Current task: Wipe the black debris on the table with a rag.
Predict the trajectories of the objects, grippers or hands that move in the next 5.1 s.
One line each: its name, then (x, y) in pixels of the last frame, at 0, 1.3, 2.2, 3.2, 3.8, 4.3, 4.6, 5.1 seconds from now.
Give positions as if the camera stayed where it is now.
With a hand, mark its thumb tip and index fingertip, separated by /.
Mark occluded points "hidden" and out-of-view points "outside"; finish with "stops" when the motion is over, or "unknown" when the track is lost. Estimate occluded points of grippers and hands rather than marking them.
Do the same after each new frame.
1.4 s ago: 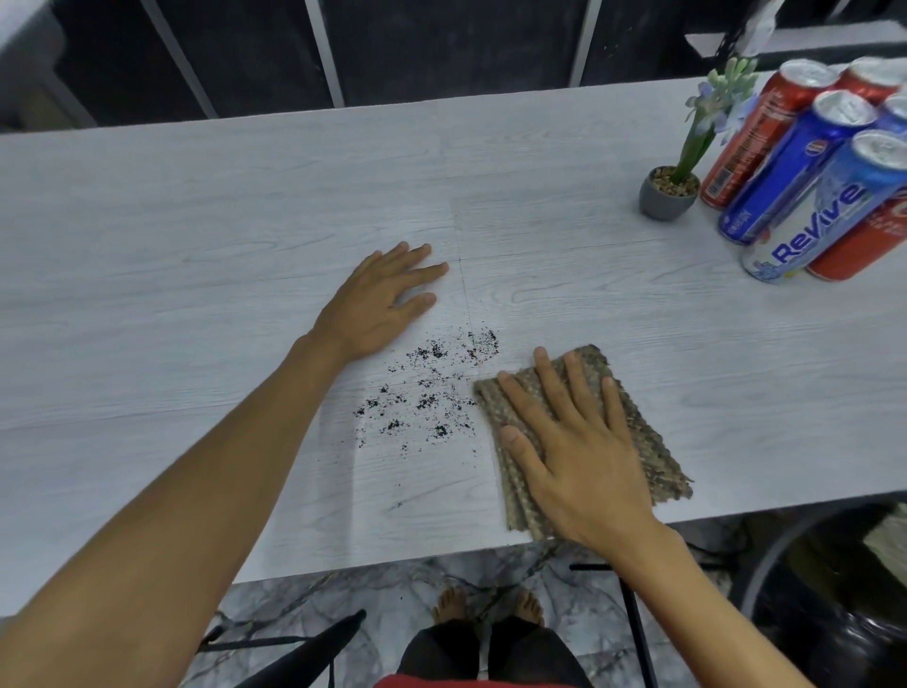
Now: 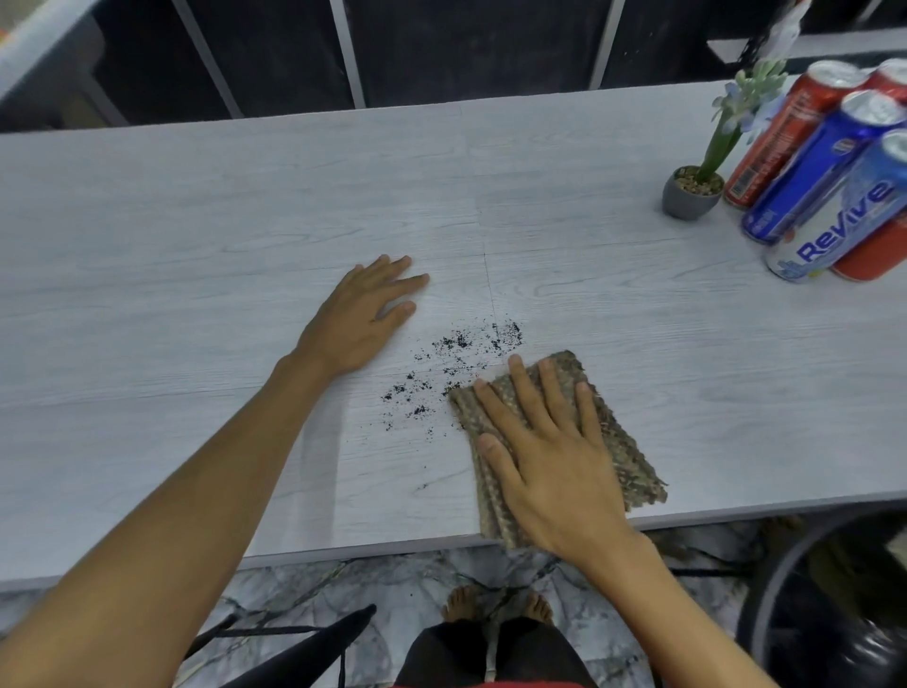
brown woven rag: (553, 447) (575, 346) (541, 365) (527, 369) (515, 365) (492, 363) (513, 355) (559, 406)
left hand: (411, 300)/(425, 272) (419, 293)/(430, 264) (418, 292)/(430, 265) (416, 293)/(429, 267) (377, 298)/(389, 272) (370, 319)/(382, 288) stops
right hand: (488, 434)/(485, 380) (516, 323)/(520, 282) (481, 349)/(482, 303) (471, 356)/(462, 312) (468, 334)/(442, 310) (431, 356)/(424, 310) (454, 347)/(448, 303) (502, 401)/(488, 348)

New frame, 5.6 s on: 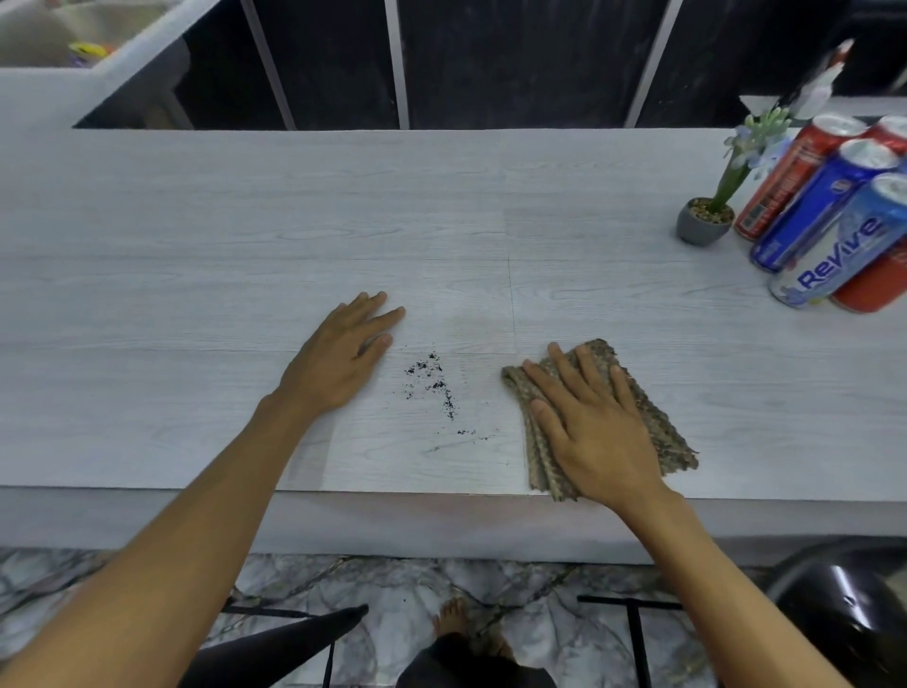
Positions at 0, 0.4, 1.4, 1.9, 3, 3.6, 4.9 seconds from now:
brown woven rag: (595, 418) (546, 431) (527, 412) (494, 427) (503, 380) (472, 382) (438, 393)
left hand: (387, 334)/(400, 306) (386, 334)/(400, 305) (386, 334)/(398, 306) (385, 333)/(398, 304) (373, 328)/(389, 301) (368, 333)/(384, 303) (336, 348)/(348, 311)
right hand: (539, 400)/(531, 358) (490, 413)/(488, 367) (468, 393)/(471, 348) (437, 413)/(436, 368) (455, 344)/(452, 316) (416, 370)/(421, 324) (383, 388)/(379, 344)

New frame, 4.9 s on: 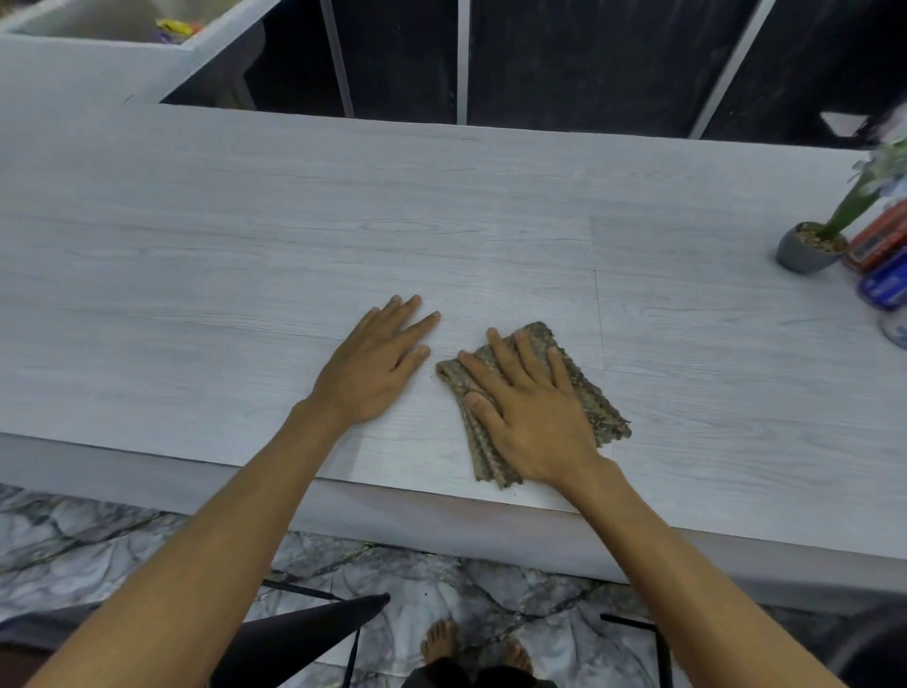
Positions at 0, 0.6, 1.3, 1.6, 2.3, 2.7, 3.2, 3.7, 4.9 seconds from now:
brown woven rag: (529, 403) (568, 405) (571, 444) (544, 447) (484, 418) (499, 398) (484, 411) (511, 395) (599, 357)
left hand: (423, 345)/(435, 309) (422, 345)/(435, 309) (425, 345)/(435, 310) (423, 345)/(434, 311) (388, 345)/(400, 310) (388, 342)/(399, 309) (388, 344)/(399, 311) (395, 323)/(403, 293) (407, 303)/(412, 273)
right hand: (474, 392)/(468, 346) (513, 388)/(505, 347) (512, 426)/(505, 378) (486, 432)/(480, 382) (431, 389)/(420, 358) (438, 382)/(439, 337) (426, 400)/(423, 354) (454, 372)/(454, 333) (546, 332)/(562, 292)

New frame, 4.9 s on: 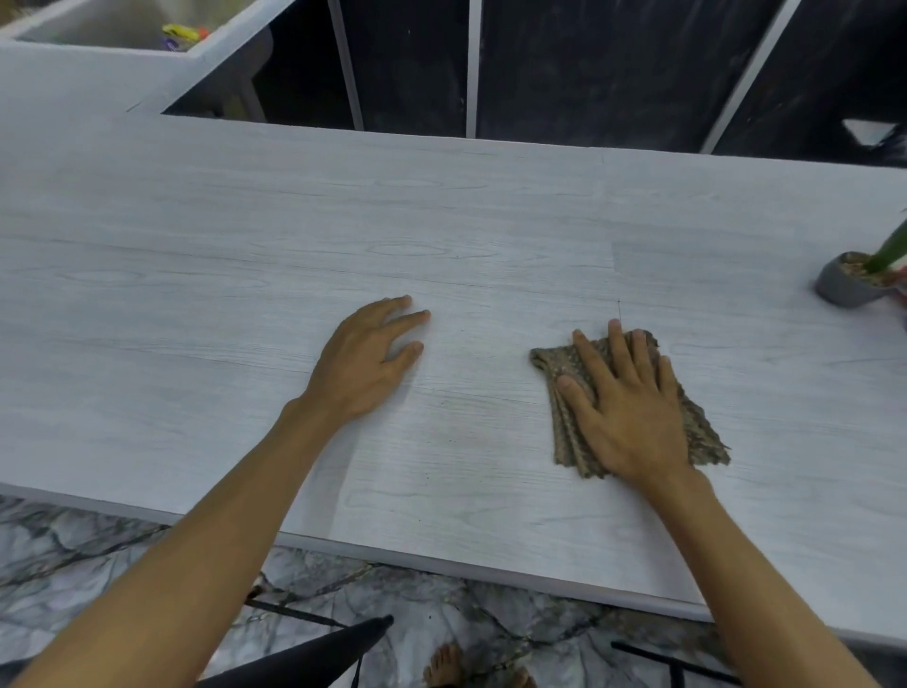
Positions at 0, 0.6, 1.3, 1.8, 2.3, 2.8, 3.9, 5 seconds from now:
brown woven rag: (626, 404) (572, 366) (527, 412) (566, 425) (544, 426) (651, 483) (517, 446) (434, 418)
left hand: (416, 339)/(423, 305) (436, 337)/(444, 306) (406, 341)/(415, 306) (407, 368)/(417, 332) (403, 370)/(414, 334) (402, 371)/(414, 335) (393, 371)/(405, 336) (315, 376)/(325, 336)
right hand: (568, 376)/(585, 328) (517, 345)/(531, 301) (474, 395)/(477, 343) (509, 407)/(511, 355) (488, 406)/(491, 357) (604, 437)/(606, 399) (472, 406)/(455, 380) (378, 402)/(386, 353)

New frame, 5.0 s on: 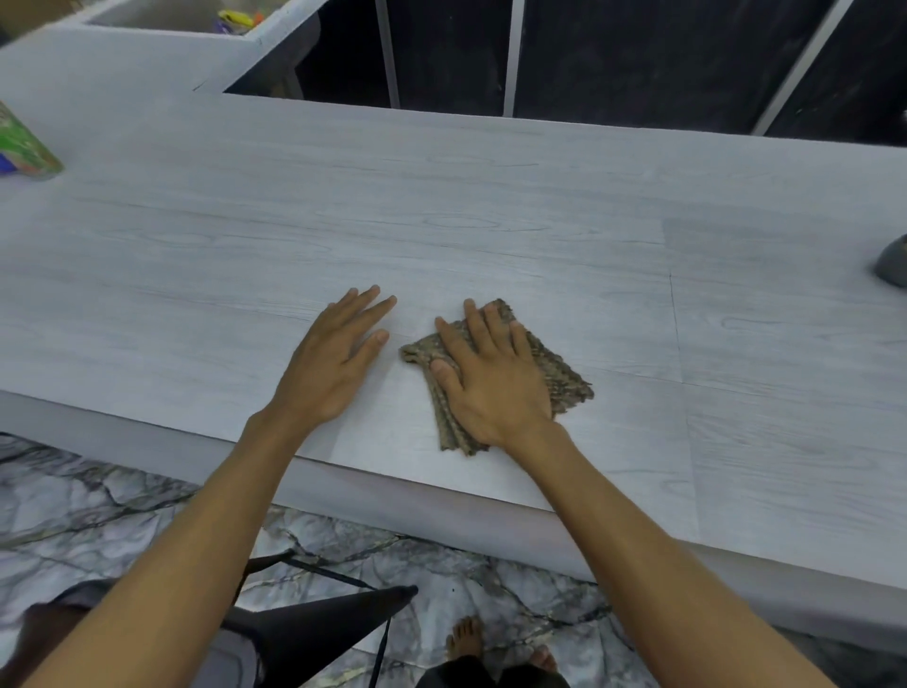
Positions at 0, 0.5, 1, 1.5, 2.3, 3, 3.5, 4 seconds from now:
brown woven rag: (490, 376) (466, 435) (476, 450) (520, 468) outside outside outside outside
left hand: (382, 330)/(391, 295) (435, 402)/(453, 349) (458, 451)/(472, 409) (508, 463)/(523, 450) outside outside outside outside
right hand: (440, 356)/(446, 314) (439, 458)/(477, 393) (479, 477)/(490, 415) (549, 487)/(551, 459) outside outside outside outside

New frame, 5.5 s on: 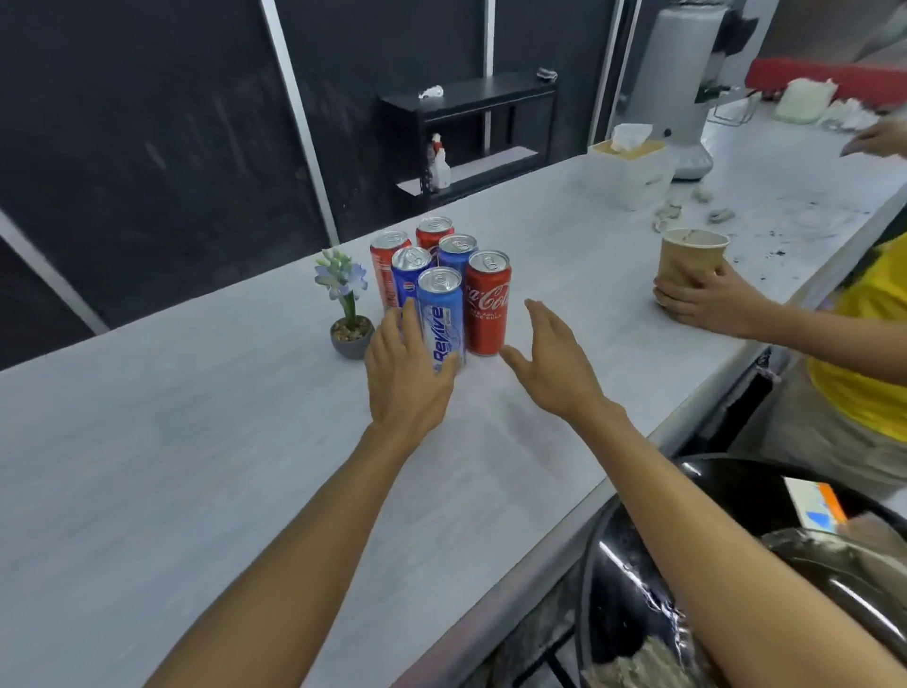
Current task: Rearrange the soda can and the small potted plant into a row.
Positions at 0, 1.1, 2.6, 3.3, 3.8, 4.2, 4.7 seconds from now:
blue Revive can: (442, 318) (428, 328) outside outside outside outside outside
red Coca-Cola can: (486, 302) (485, 319) outside outside outside outside outside
left hand: (456, 349)/(403, 302) (463, 324)/(408, 302) outside outside outside outside outside
right hand: (502, 342)/(532, 296) (462, 316)/(493, 277) outside outside outside outside outside

